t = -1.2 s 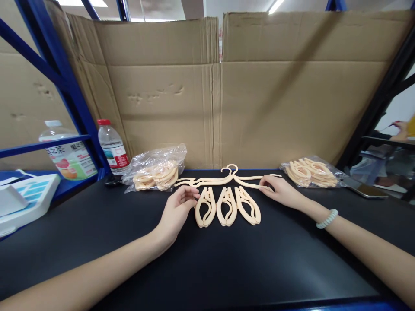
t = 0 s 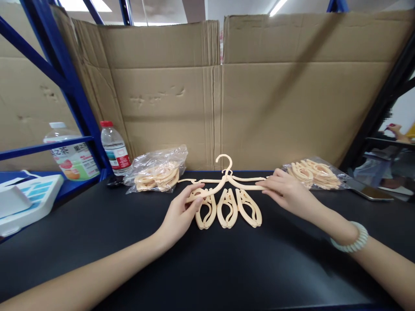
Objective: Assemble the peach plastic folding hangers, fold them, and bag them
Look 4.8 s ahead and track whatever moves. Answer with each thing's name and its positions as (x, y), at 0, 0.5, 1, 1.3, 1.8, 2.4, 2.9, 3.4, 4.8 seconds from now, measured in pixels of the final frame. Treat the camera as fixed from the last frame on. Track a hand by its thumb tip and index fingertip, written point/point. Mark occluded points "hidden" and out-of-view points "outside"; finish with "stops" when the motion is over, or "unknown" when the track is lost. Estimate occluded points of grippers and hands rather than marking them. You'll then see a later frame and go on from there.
peach folding hanger: (226, 180) (230, 180) (226, 179) (227, 179) (229, 184) (233, 216) (227, 219) (227, 222) (271, 203)
left hand: (204, 196)/(205, 185) (206, 198)/(207, 188) (206, 197)/(206, 188) (205, 197)/(205, 189) (205, 195)/(201, 186) (210, 198)/(206, 189) (217, 205)/(211, 199) (221, 212)/(218, 204) (217, 229)/(228, 217)
right hand: (264, 189)/(256, 188) (273, 179)/(266, 181) (265, 184)/(258, 174) (264, 182)/(261, 172) (269, 178)/(262, 174) (259, 189)/(262, 182) (248, 222)/(234, 212) (247, 234)/(228, 213) (266, 200)/(263, 200)

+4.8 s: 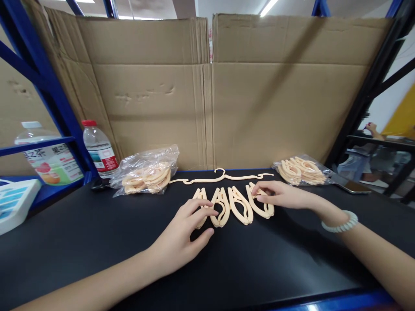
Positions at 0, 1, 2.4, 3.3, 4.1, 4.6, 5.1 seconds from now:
peach folding hanger: (261, 201) (251, 198) (251, 195) hidden (252, 201) stops
peach folding hanger: (241, 206) (233, 205) (230, 201) hidden (232, 201) stops
peach folding hanger: (220, 207) (214, 203) hidden hidden (212, 202) stops
peach folding hanger: (199, 203) (193, 202) hidden hidden (191, 206) stops
left hand: (208, 229)/(220, 217) (211, 240)/(221, 212) unknown
right hand: (256, 198)/(254, 198) (246, 245)/(232, 207) (236, 225)/(226, 201) unknown

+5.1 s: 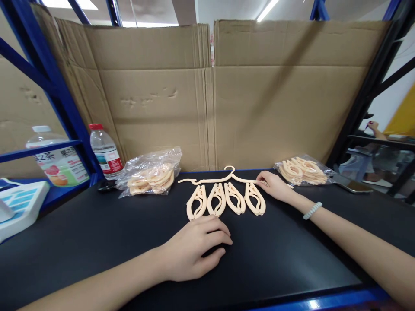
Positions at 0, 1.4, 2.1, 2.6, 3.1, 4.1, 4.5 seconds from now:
peach folding hanger: (231, 176) (221, 180) (225, 182) (222, 179) (226, 198) (222, 217) (222, 215)
left hand: (223, 251)/(236, 249) (196, 196)/(196, 191) (201, 197)/(199, 192) (200, 196)/(197, 192) (199, 195)/(193, 186) (217, 210)/(213, 202) (216, 210)/(211, 205)
right hand: (257, 180)/(258, 184) (255, 190)/(248, 190) (263, 181)/(259, 183) (258, 182)/(253, 175) (259, 179)/(252, 178) (238, 227)/(223, 216) (238, 222)/(226, 216)

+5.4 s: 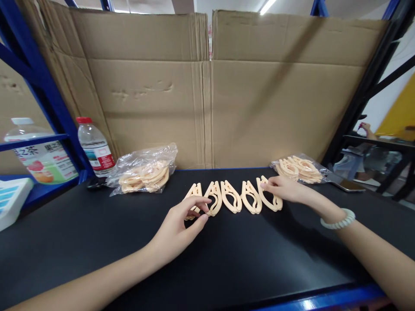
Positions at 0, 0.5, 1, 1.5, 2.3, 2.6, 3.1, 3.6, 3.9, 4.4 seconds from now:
peach folding hanger: (251, 198) (251, 198) (250, 194) (245, 191) (232, 174) stops
peach folding hanger: (270, 194) (270, 197) (271, 195) (266, 193) (247, 175) stops
peach folding hanger: (231, 197) (231, 197) (231, 196) (228, 193) (218, 175) stops
peach folding hanger: (213, 198) (213, 198) (213, 196) (210, 193) (203, 175) stops
peach folding hanger: (193, 195) (193, 195) (193, 198) (191, 194) (188, 176) stops
clear plastic bag: (148, 156) (148, 156) (148, 156) (148, 156) (148, 156) (148, 156) (149, 160) (247, 218) (238, 228) (233, 243)
left hand: (207, 214)/(212, 205) (207, 222)/(215, 210) (223, 260)/(224, 209) (223, 251)/(216, 202) (215, 199)/(209, 178) (194, 193)/(199, 180) (170, 181)/(174, 167) (211, 249)/(232, 257) (201, 206)/(204, 188) (201, 197)/(195, 185)
right hand: (260, 184)/(274, 192) (263, 193)/(272, 194) (236, 228)/(233, 197) (231, 225)/(226, 197) (217, 193)/(216, 176) (222, 193)/(219, 177) (233, 184)/(229, 183) (244, 167)/(234, 176) (236, 185)/(232, 176) (234, 183)/(232, 181)

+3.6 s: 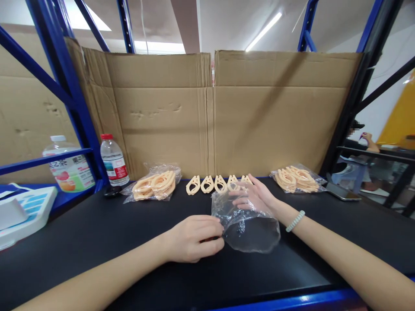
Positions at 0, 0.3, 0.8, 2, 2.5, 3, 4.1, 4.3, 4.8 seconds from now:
peach folding hanger: (246, 181) (246, 181) (246, 181) (246, 183) (248, 183) (251, 183) (256, 194) (269, 206) (283, 222)
clear plastic bag: (246, 221) (239, 233) (235, 246) (236, 228) (235, 229) (239, 226) (236, 227) stops
left hand: (215, 246)/(233, 252) (206, 209)/(209, 194) (206, 202)/(200, 192) (212, 251)/(237, 219) (201, 244)/(237, 223) (217, 247)/(241, 245) (220, 255)/(241, 248) (220, 257)/(242, 248) (225, 263)/(242, 253)
right hand: (244, 176)/(235, 184) (236, 192)/(234, 184) (235, 190)/(234, 189) (252, 188)/(242, 182) (256, 190)/(239, 186) (250, 190)/(242, 188) (259, 200)/(254, 192) (280, 212)/(265, 199) (298, 232)/(289, 227)

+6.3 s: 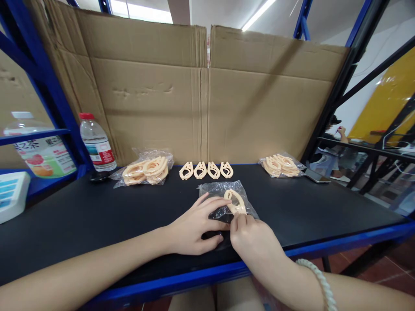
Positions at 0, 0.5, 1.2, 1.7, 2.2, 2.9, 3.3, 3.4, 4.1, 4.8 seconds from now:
peach folding hanger: (226, 170) (226, 170) (226, 170) (243, 178) (273, 206) (203, 195) (200, 192) stops
peach folding hanger: (235, 203) (235, 195) (225, 193) stops
peach folding hanger: (213, 170) (213, 170) (213, 170) (213, 170) (213, 170) (213, 170) (213, 170) (213, 170) (217, 174) (255, 189)
clear plastic bag: (225, 206) (222, 204) (232, 215) (230, 215) (232, 217) (224, 207) (222, 205) (220, 206) (224, 213) (224, 214)
left hand: (217, 239)/(233, 231) (218, 239)/(232, 231) (215, 227)/(225, 231) (211, 221)/(225, 226) (213, 216)/(230, 212) (212, 214)/(224, 220) (207, 215)/(220, 222) (205, 215)/(217, 224) (202, 216)/(218, 218) (204, 209)/(221, 208)
right hand: (243, 226)/(238, 224) (241, 215)/(235, 215) (230, 165)/(219, 163) (254, 179)/(246, 179) (296, 209)/(291, 203) (232, 229)/(212, 219) (218, 245)/(204, 226) (222, 235)/(210, 229) (225, 172)/(218, 170) (277, 189)/(274, 186)

